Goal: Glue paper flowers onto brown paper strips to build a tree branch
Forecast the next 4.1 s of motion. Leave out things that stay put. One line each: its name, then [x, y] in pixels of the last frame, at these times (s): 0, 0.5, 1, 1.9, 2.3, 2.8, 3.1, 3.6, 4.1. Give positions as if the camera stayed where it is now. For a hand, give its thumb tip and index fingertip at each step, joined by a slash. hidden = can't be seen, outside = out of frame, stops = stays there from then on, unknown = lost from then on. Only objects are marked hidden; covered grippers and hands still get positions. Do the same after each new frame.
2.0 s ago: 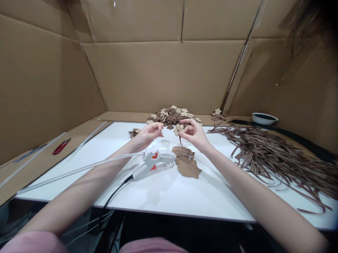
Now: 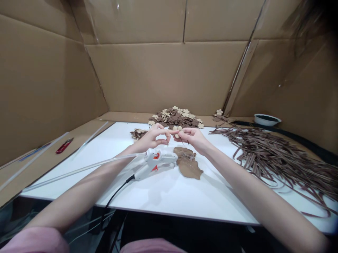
beige paper flower with brown stems: [177, 132] [177, 133] [178, 134] [177, 135] [178, 133] [178, 132] [173, 133] [153, 126] [152, 127]
left hand: [169, 143]/[168, 143] [165, 139]/[161, 137] [167, 140]/[163, 138] [166, 138]/[162, 138] [163, 134]/[159, 134] [158, 127]/[154, 126] [153, 122]/[149, 121] [147, 120]/[144, 121] [145, 121]/[141, 121]
right hand: [177, 134]/[176, 135] [176, 136]/[174, 136] [176, 134]/[173, 135] [176, 135]/[174, 137] [178, 133]/[179, 136] [179, 133]/[179, 137] [170, 133]/[174, 136] [152, 127]/[158, 130] [151, 127]/[155, 131]

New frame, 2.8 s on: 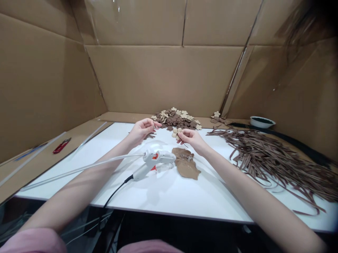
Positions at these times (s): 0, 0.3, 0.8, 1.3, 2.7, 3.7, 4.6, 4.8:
beige paper flower with brown stems: [176, 133] [171, 133] [152, 126] [151, 127] hidden [157, 134] stops
left hand: [157, 128]/[153, 127] [152, 122]/[148, 122] [146, 121]/[143, 121] [144, 121]/[140, 121] [157, 133]/[154, 134] [161, 138]/[159, 137] [163, 148]/[161, 146] [162, 148]/[161, 146]
right hand: [177, 134]/[178, 137] [169, 133]/[172, 136] [150, 128]/[156, 130] [149, 128]/[154, 132] [155, 136]/[158, 137] [175, 137]/[178, 140] [182, 146]/[185, 147] [183, 143]/[185, 147]

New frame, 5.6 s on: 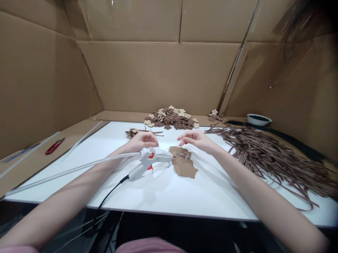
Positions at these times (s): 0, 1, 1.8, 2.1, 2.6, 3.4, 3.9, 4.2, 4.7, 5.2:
right hand: [181, 139]/[179, 142] [182, 134]/[179, 133] [182, 135]/[177, 135] [182, 132]/[179, 136] [185, 132]/[179, 131] [183, 133]/[179, 133] [182, 134]/[180, 135] [182, 133]/[180, 135] [189, 127]/[185, 132] [214, 134]/[209, 130]

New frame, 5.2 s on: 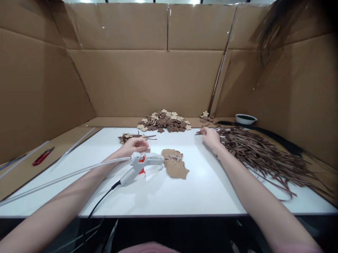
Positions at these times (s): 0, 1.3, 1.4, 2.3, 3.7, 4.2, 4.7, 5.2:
brown paper strip: hidden hidden hidden hidden [202, 140] [198, 131] [177, 139] [167, 140]
left hand: [148, 148]/[148, 148] [147, 141]/[147, 142] [147, 140]/[147, 143] [147, 140]/[147, 142] [147, 141]/[148, 143] [148, 141]/[148, 143] [151, 140]/[150, 142] [163, 140]/[165, 142]
right hand: [205, 135]/[201, 131] [209, 138]/[206, 135] [209, 138]/[205, 135] [209, 139]/[203, 135] [207, 139]/[200, 133] [205, 134]/[197, 125] [183, 137]/[179, 130] [168, 139]/[170, 134]

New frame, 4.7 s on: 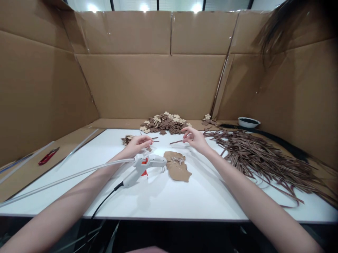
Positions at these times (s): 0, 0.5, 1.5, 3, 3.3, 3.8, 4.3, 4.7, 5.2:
brown paper strip: [180, 141] [169, 143] [174, 144] [166, 142] [166, 142] [161, 136] [165, 140] [165, 141] [166, 143]
left hand: [153, 142]/[153, 144] [166, 142]/[167, 144] [170, 142]/[168, 144] [164, 137]/[161, 135] [162, 134]/[158, 131] [156, 130]/[153, 127] [160, 133]/[157, 129] [163, 136]/[160, 133] [162, 136]/[160, 133]
right hand: [185, 140]/[182, 133] [170, 142]/[172, 136] [172, 142]/[172, 141] [169, 150]/[171, 145] [170, 154]/[172, 148] [172, 153]/[172, 144] [174, 137]/[172, 135] [168, 147]/[171, 153] [171, 141]/[171, 152]

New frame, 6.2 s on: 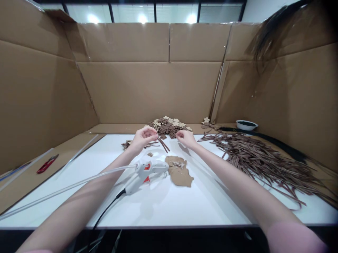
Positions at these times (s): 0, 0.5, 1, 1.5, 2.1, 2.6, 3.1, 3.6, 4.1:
brown paper strip: [163, 144] [163, 144] [167, 145] [168, 146] [169, 148] [168, 150] [169, 150] stops
left hand: [160, 137]/[156, 134] [160, 137]/[156, 135] [164, 139]/[160, 136] [164, 138]/[161, 135] [168, 140]/[163, 138] [168, 140]/[164, 139] [168, 140]/[165, 139] [168, 140]/[165, 137] [167, 141]/[165, 135]
right hand: [178, 137]/[176, 137] [176, 135]/[171, 133] [166, 141]/[164, 139] [165, 140]/[164, 138] [164, 145]/[164, 139] [165, 143]/[165, 139] [164, 144]/[164, 139] [165, 145]/[165, 138] [165, 146]/[171, 135]

